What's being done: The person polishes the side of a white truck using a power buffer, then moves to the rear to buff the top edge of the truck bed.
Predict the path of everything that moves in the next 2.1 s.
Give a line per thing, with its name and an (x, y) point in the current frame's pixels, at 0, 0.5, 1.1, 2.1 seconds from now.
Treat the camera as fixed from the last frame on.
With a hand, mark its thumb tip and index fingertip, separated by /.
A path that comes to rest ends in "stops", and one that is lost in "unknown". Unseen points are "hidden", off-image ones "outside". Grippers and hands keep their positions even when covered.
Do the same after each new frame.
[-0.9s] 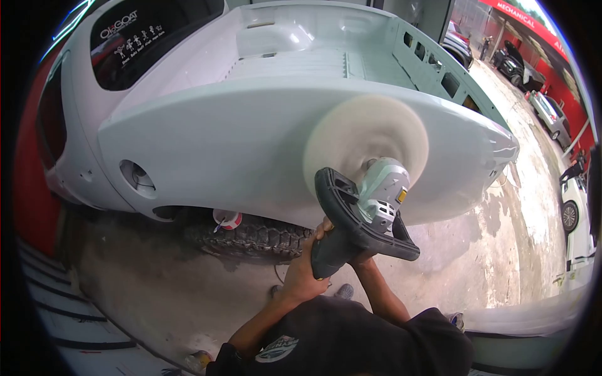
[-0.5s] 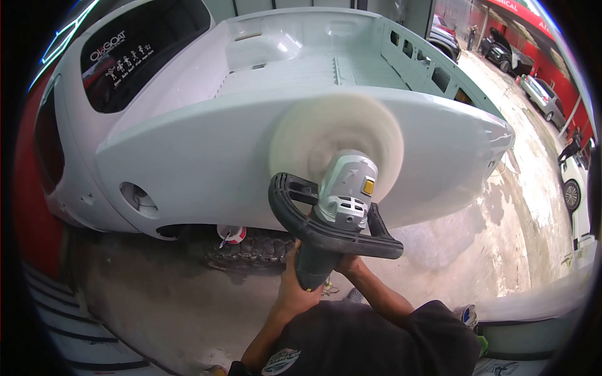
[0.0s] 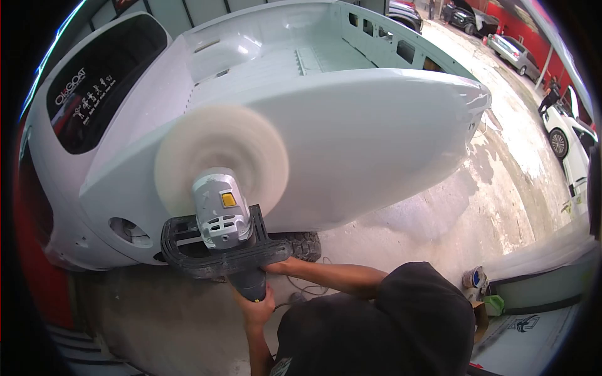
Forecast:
silver and black power buffer with round pad: (223, 211) (335, 186) (424, 161) (323, 184)
left hand: (268, 286)/(232, 271) (346, 265)/(316, 241) (418, 233)/(402, 201) (331, 275)/(298, 245)
right hand: (247, 246)/(236, 238) (357, 212)/(325, 205) (442, 188)/(403, 177) (340, 223)/(312, 213)

